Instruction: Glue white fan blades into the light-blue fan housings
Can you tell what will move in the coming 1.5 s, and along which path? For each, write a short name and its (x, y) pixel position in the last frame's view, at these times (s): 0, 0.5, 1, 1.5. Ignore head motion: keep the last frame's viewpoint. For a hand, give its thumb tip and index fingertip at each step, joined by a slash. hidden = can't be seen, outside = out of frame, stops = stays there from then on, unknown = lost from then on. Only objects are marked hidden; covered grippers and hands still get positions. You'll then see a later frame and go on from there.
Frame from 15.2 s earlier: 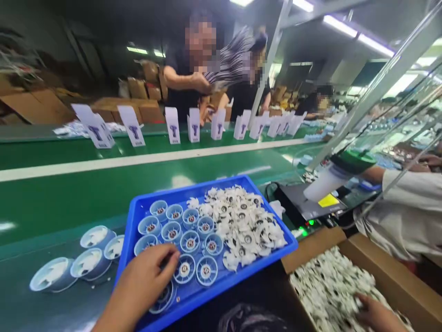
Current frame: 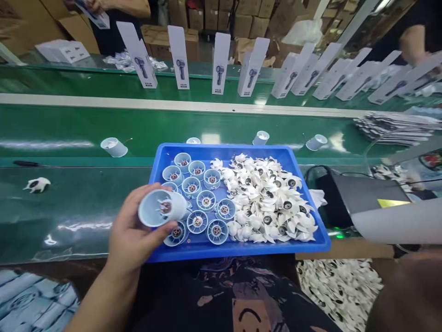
light-blue fan housing: (162, 207) (173, 228) (182, 220) (206, 223)
white fan blade: hidden hidden (223, 181) (202, 223)
left hand: (176, 219)/(158, 188) (181, 242)/(176, 204) (197, 223)/(192, 193) (209, 226)/(210, 211)

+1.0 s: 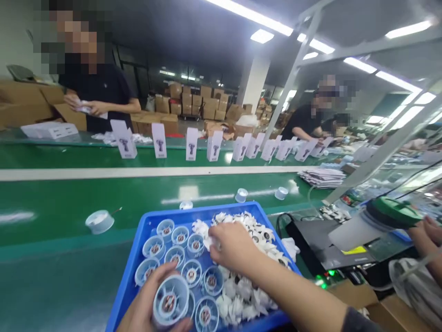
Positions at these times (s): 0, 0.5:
light-blue fan housing: (172, 301) (199, 297)
white fan blade: (211, 242) (195, 298)
left hand: (189, 301)/(182, 262) (202, 301)/(202, 281)
right hand: (213, 249)/(211, 241) (204, 295)/(194, 291)

